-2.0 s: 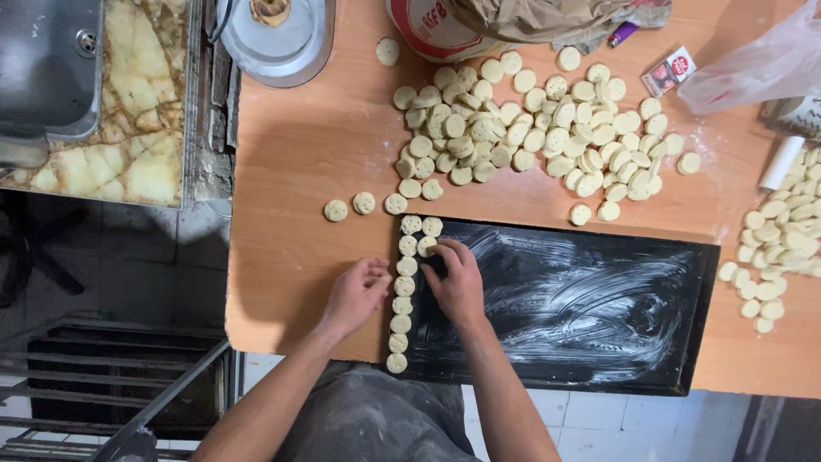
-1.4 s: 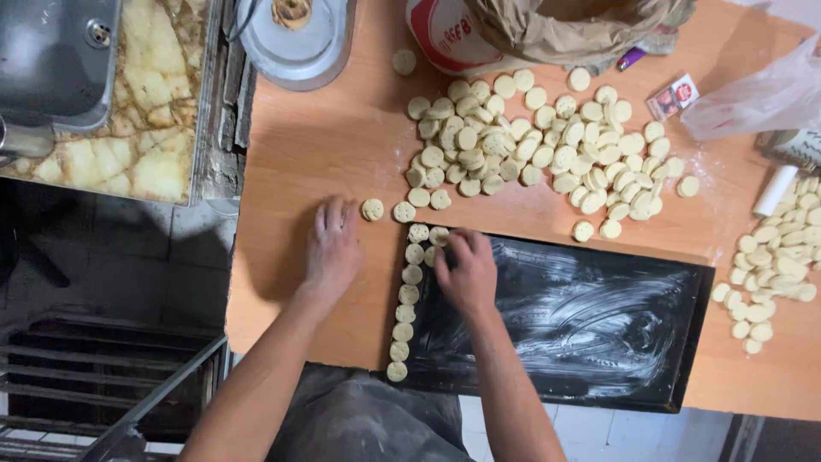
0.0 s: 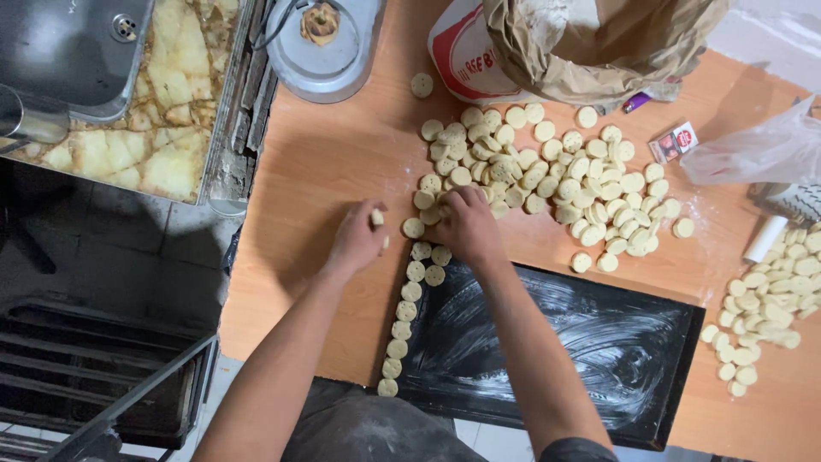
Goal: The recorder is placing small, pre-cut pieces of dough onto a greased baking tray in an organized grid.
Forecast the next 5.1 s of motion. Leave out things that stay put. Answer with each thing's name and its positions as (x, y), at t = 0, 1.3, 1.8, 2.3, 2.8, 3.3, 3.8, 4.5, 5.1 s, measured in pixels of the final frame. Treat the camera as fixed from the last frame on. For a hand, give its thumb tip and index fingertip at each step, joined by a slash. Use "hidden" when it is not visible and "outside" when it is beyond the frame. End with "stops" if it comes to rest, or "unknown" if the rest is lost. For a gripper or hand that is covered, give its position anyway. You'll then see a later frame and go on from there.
handful of dough discs: (377, 218) (354, 269) (334, 270) (351, 271) (355, 282) (360, 271) (368, 278) (355, 269) (341, 282)
round dough disc: (421, 85) (421, 85) (421, 85) (415, 129) (409, 169) hidden hidden hidden hidden
left hand: (384, 227)/(384, 208) (346, 245)/(365, 236) (319, 247)/(338, 238) (339, 254)/(364, 245) (351, 267)/(373, 260) (349, 233)/(376, 233) (353, 252)/(385, 245) (335, 240)/(370, 228) (333, 253)/(365, 247)
right hand: (436, 224)/(440, 200) (393, 240)/(381, 225) (367, 250)/(360, 235) (417, 134)/(423, 109) (424, 186)/(404, 156) (368, 284)/(343, 249) (426, 227)/(419, 199) (427, 236)/(421, 214) (337, 304)/(324, 261)

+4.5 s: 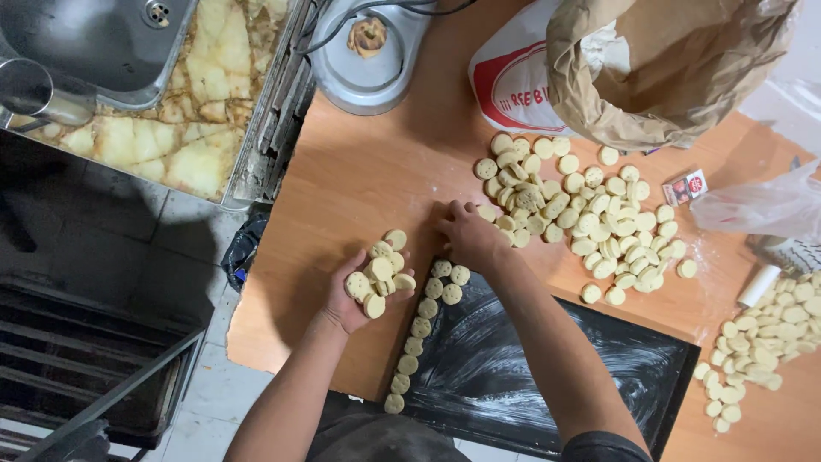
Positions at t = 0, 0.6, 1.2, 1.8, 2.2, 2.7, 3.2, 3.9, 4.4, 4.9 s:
handful of dough discs: (377, 278) (360, 291) (316, 296) (324, 376) (349, 395) (357, 396) (361, 390) (384, 401) (372, 400) (378, 402)
round dough disc: hidden hidden (372, 316) (403, 334) (452, 326) (447, 315) stops
round dough disc: (395, 240) (395, 240) (380, 272) (416, 342) (464, 343) (463, 340) (448, 336) (441, 332) stops
left hand: (360, 249)/(393, 240) (354, 261)/(387, 257) (294, 274)/(321, 259) (312, 350)/(345, 341) (348, 366)/(378, 364) (357, 368)/(387, 370) (360, 364)/(388, 364) (398, 373)/(422, 378) (382, 370)/(406, 375) (393, 371)/(413, 383)
right hand: (446, 251)/(441, 229) (363, 313)/(355, 270) (376, 279)/(377, 260) (404, 344)/(403, 328) (449, 343)/(468, 331) (456, 343)/(469, 329) (440, 358)/(460, 341) (445, 356)/(443, 342) (439, 363)/(451, 349) (391, 424)/(406, 398)

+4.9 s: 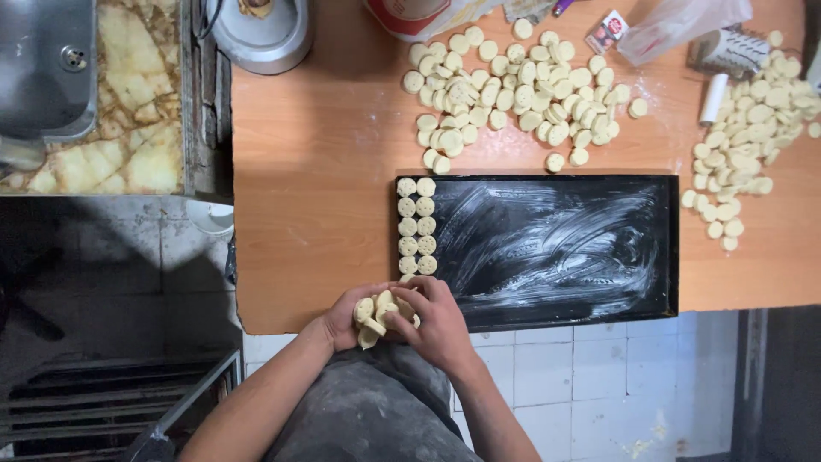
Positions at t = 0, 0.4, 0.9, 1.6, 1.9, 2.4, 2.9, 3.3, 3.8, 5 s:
handful of dough discs: (380, 316) (374, 327) (330, 318) (366, 332) (378, 339) (364, 321) (381, 342) (383, 358) (372, 366) (412, 290)
round dough disc: hidden hidden (443, 299) (428, 288) stops
round dough disc: hidden hidden hidden hidden (398, 309) (432, 306) stops
round dough disc: hidden hidden hidden hidden hidden hidden (402, 334) (442, 316) (421, 326) (432, 332)
left hand: (384, 284)/(408, 291) (373, 291)/(404, 294) (317, 289)/(350, 283) (364, 297)/(395, 306) (382, 298)/(412, 321) (361, 284)/(391, 293) (379, 309)/(410, 311) (379, 333)/(406, 320) (367, 343)/(390, 327) (406, 264)/(428, 255)
right hand: (388, 318)/(396, 293) (387, 328)/(396, 312) (447, 307)/(455, 299) (418, 313)/(427, 294) (391, 316)/(397, 305) (436, 317)/(445, 305) (415, 347)/(410, 318) (439, 319)/(445, 301) (425, 333)/(433, 322) (458, 217)/(468, 198)

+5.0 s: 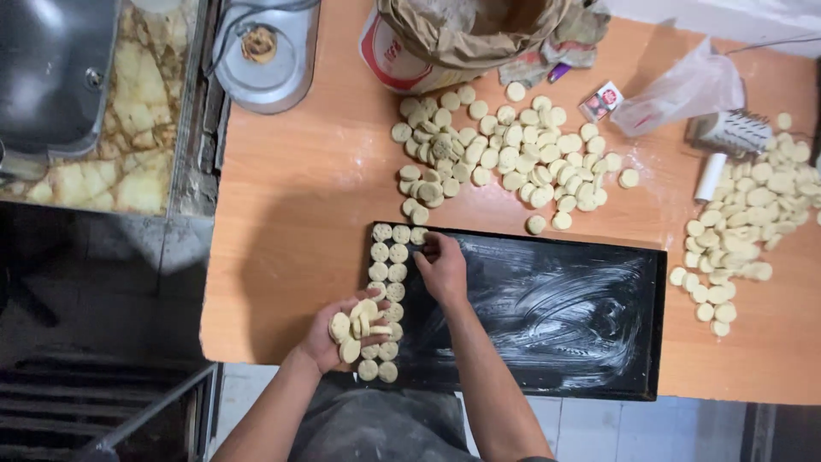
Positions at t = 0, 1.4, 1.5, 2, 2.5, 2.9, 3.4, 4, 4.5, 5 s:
handful of dough discs: (357, 327) (352, 309) (348, 308) (353, 325) (373, 342) (345, 332) (343, 335) (332, 340) (338, 345) (362, 355)
round dough disc: hidden (383, 306) (381, 302) (412, 272) stops
round dough disc: hidden hidden hidden hidden (392, 321) (407, 295) (404, 292) (410, 288) stops
round dough disc: hidden hidden hidden hidden hidden hidden hidden (406, 326) (405, 310) (411, 304)
round dough disc: hidden hidden hidden hidden hidden hidden hidden hidden (361, 328) (407, 335)
left hand: (353, 300)/(379, 292) (342, 283)/(370, 276) (340, 282)/(365, 274) (356, 300)/(376, 295) (387, 328)/(399, 323) (350, 319)/(363, 313) (348, 322)/(362, 315) (337, 325)/(352, 324) (344, 329)/(360, 324) (375, 348)/(379, 346)
right hand: (417, 255)/(431, 237) (382, 315)/(382, 295) (384, 314)/(383, 299) (410, 285)/(419, 274) (395, 323)/(401, 315) (405, 315)/(409, 304) (397, 317)/(408, 298) (400, 334)/(411, 329) (399, 326)/(410, 311) (403, 346)/(413, 339)

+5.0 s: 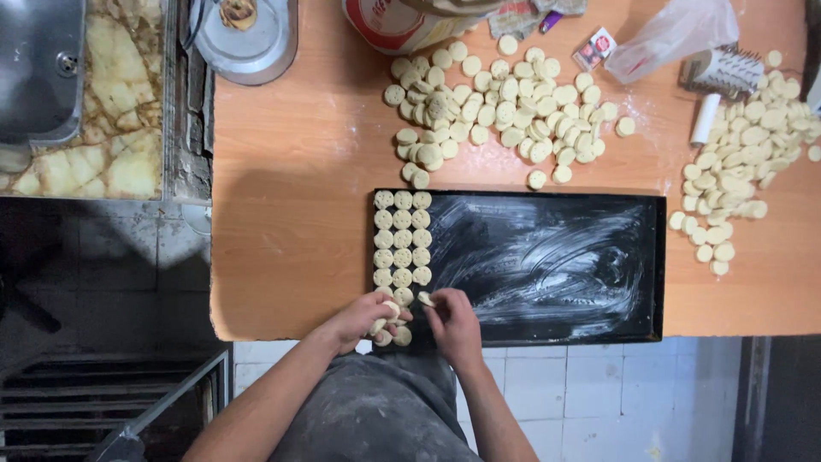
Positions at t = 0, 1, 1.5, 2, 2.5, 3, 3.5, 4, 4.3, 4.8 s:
black baking tray: (518, 267) (518, 267) (518, 267) (518, 267) (518, 267) (518, 267) (518, 267) (527, 242) (500, 242) (479, 251)
handful of dough discs: (384, 318) (391, 328) (395, 333) hidden hidden hidden hidden hidden hidden hidden
round dough disc: hidden (426, 319) (428, 310) (424, 301) stops
round dough disc: hidden hidden hidden (441, 322) (433, 324) (431, 321) (429, 291) stops
round dough disc: hidden hidden hidden (390, 321) (383, 325) (394, 319) (443, 238) (445, 198) (409, 195) (409, 195)
left hand: (396, 310)/(400, 309) (407, 326)/(412, 332) (401, 340)/(409, 331) (400, 332)/(406, 321) (392, 338)/(401, 326) (406, 323)/(414, 315) (405, 216)/(415, 222) (388, 226)/(379, 203) (359, 229)/(352, 204) (441, 147)/(424, 131)
right hand: (424, 307)/(433, 299) (424, 323)/(431, 314) (428, 324)/(440, 306) (440, 326)/(451, 317) (432, 332)/(440, 320) (435, 319)/(441, 316) (444, 232)/(449, 223) (451, 197)/(460, 179) (466, 172)/(478, 154) (435, 160)/(454, 125)

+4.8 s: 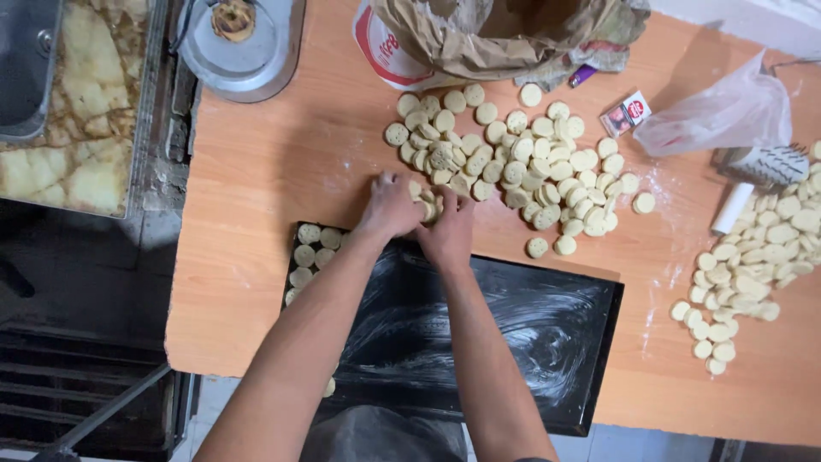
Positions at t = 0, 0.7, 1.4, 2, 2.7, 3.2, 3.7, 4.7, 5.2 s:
handful of dough discs: (426, 201) (376, 265) (292, 422) (274, 424) (273, 424) (270, 428) (287, 405) (300, 403) (296, 408)
round dough disc: hidden (398, 227) (398, 227) (398, 227) (359, 280) (364, 281) (373, 284) stops
round dough disc: hidden hidden hidden hidden hidden hidden (316, 389) (364, 313) (364, 311)
round dough disc: hidden hidden hidden hidden hidden hidden hidden (323, 380) (365, 338)
left hand: (421, 204)/(406, 179) (368, 239)/(395, 237) (297, 396)/(326, 391) (276, 401)/(307, 394) (279, 401)/(307, 394) (275, 407)/(304, 399) (290, 384)/(315, 376) (306, 386)/(337, 377) (307, 393)/(323, 389)
right hand: (411, 221)/(438, 184) (401, 255)/(403, 232) (360, 273)/(372, 264) (353, 284)/(364, 267) (350, 297)/(359, 285) (360, 301)/(363, 288) (313, 397)/(313, 374) (355, 338)/(372, 318) (352, 360)/(374, 327)

